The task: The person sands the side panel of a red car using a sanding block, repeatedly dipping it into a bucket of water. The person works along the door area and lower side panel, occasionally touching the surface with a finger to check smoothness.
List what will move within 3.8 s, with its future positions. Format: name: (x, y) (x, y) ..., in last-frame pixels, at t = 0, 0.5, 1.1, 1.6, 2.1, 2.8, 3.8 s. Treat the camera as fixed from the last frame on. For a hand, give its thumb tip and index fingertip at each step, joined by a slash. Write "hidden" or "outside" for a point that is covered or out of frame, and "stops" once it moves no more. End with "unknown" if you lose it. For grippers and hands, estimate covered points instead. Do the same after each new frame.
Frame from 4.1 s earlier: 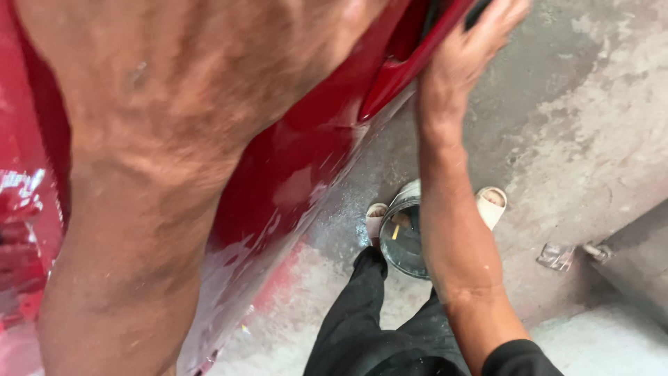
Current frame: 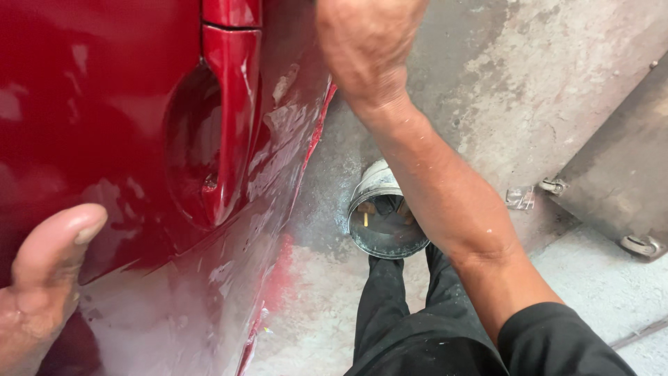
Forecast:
dark sanding block with sandpaper: hidden outside (344, 14) (311, 78) (297, 95) (293, 149) (287, 99)
left hand: (85, 236)/(72, 228) (88, 235)/(74, 230) (91, 239)/(78, 236) (86, 241)/(72, 241) (83, 245)/(67, 245) (89, 245)/(71, 249) (89, 167)/(55, 178)

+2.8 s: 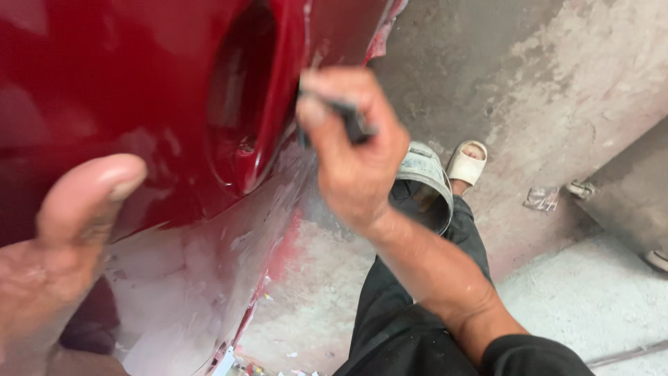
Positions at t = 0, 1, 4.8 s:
dark sanding block with sandpaper: (337, 118) (336, 61) (246, 159)
left hand: (113, 200)/(94, 201) (116, 116)/(80, 124) (87, 120)/outside
right hand: (309, 92)/(313, 84) (345, 28)/(349, 51) (225, 136)/(232, 124)

